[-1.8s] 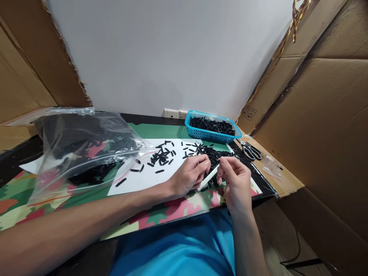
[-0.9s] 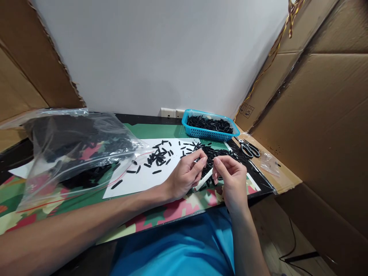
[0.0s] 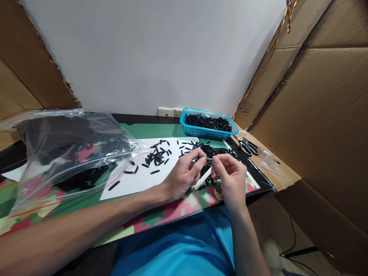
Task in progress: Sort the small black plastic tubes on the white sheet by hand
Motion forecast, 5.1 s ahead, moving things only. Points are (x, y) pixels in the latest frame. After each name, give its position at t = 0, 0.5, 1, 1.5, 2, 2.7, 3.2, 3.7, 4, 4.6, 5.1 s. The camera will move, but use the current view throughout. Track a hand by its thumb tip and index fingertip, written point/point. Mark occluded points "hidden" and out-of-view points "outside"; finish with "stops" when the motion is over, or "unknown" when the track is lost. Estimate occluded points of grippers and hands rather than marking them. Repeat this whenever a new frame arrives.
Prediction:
left hand: (209, 158)/(205, 166) (207, 157)/(201, 170) (207, 156)/(198, 170) (205, 156)/(200, 169) (205, 157)/(202, 162) (207, 159)/(203, 164) (207, 157)/(203, 162) (207, 158)/(199, 163) (209, 161)/(200, 163) stops
right hand: (214, 157)/(212, 164) (213, 156)/(211, 168) (213, 156)/(210, 162) (210, 158)/(207, 163) (206, 161)/(205, 163) (207, 161)/(203, 164) (207, 163)/(204, 163) (207, 164)/(202, 165) (206, 164)/(202, 166) (206, 163)/(202, 165) (207, 162)/(205, 160)

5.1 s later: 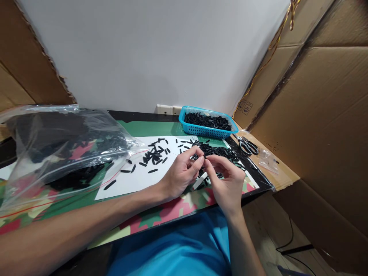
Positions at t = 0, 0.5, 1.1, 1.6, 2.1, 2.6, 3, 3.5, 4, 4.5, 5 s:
right hand: (206, 162)/(204, 160) (206, 164)/(203, 157) (207, 163)/(204, 158) (205, 164)/(196, 161) (205, 167)/(195, 159) (205, 166)/(195, 162) (206, 163)/(201, 160) (207, 164)/(202, 160) (207, 165)/(196, 160) (203, 167)/(194, 162) (204, 162)/(203, 158)

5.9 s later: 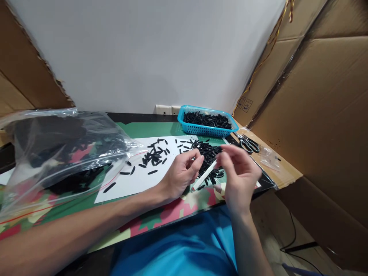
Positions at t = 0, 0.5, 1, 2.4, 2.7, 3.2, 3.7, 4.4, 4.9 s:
small black plastic tube: hidden hidden hidden (207, 158) (207, 159) (207, 159) (236, 117) hidden hidden
left hand: (206, 156)/(197, 167) (199, 153)/(197, 157) (192, 145)/(203, 147) (207, 155)/(201, 165) (205, 155)/(201, 164) (204, 154)/(200, 164) (207, 159)/(194, 169) (194, 145)/(202, 153) (198, 146)/(202, 154)
right hand: (223, 153)/(221, 149) (213, 122)/(211, 122) (191, 170)/(187, 170) (208, 159)/(208, 158) (207, 160)/(208, 159) (208, 160)/(210, 158) (242, 121)/(246, 117) (194, 168)/(188, 169) (192, 170)/(188, 176)

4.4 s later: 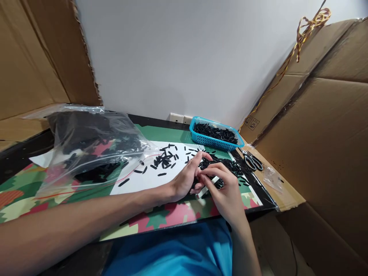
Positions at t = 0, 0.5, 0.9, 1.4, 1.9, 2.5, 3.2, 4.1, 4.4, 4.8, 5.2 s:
left hand: (206, 153)/(211, 161) (209, 154)/(211, 163) (214, 162)/(208, 173) (215, 161)/(207, 176) (214, 162)/(208, 175) (214, 163)/(208, 174) (213, 161)/(209, 173) (205, 151)/(210, 157) (207, 154)/(210, 161) (210, 157)/(213, 162) (210, 155)/(211, 159)
right hand: (204, 174)/(197, 175) (200, 176)/(196, 182) (218, 166)/(216, 170) (216, 166)/(214, 171) (219, 164)/(217, 170) (217, 167)/(215, 168) (217, 169)/(215, 168) (206, 173)/(202, 173) (195, 186)/(196, 184) (197, 186)/(197, 186) (198, 185)/(195, 186)

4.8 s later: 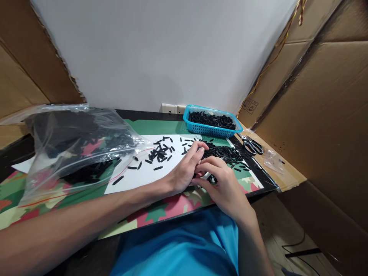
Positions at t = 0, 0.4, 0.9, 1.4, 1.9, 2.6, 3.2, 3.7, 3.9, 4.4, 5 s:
small black plastic tube: hidden hidden hidden (217, 156) (211, 158) (212, 156) (211, 156) (207, 158) (205, 158) (204, 157) (208, 158)
left hand: (205, 147)/(208, 152) (204, 145)/(207, 149) (204, 146)/(207, 150) (219, 163)/(214, 169) (211, 154)/(206, 164) (209, 152)/(204, 165) (209, 153)/(205, 162) (208, 153)/(206, 162) (208, 153)/(205, 161) (210, 154)/(202, 164) (210, 152)/(204, 160)
right hand: (193, 178)/(193, 178) (194, 177)/(191, 178) (195, 171)/(193, 176) (219, 153)/(218, 158) (215, 155)/(213, 147) (214, 156)/(212, 157) (213, 155)/(212, 157) (211, 161)/(207, 161) (209, 162)/(205, 163) (205, 164)/(201, 163) (210, 162)/(204, 160)

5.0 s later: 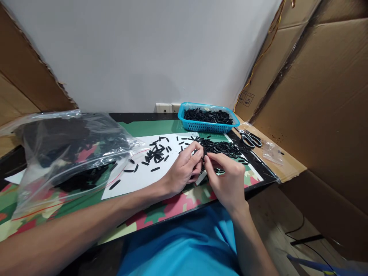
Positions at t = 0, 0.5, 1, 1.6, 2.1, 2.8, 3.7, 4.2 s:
left hand: (205, 150)/(200, 158) (206, 150)/(200, 161) (206, 150)/(205, 155) (201, 161)/(206, 162) (202, 162)/(208, 162) (200, 167)/(206, 168) (199, 161)/(203, 164) (201, 167)/(209, 167)
right hand: (207, 159)/(201, 158) (209, 158)/(200, 160) (208, 157)/(202, 160) (210, 159)/(208, 156) (210, 159)/(207, 156) (209, 158)/(209, 162) stops

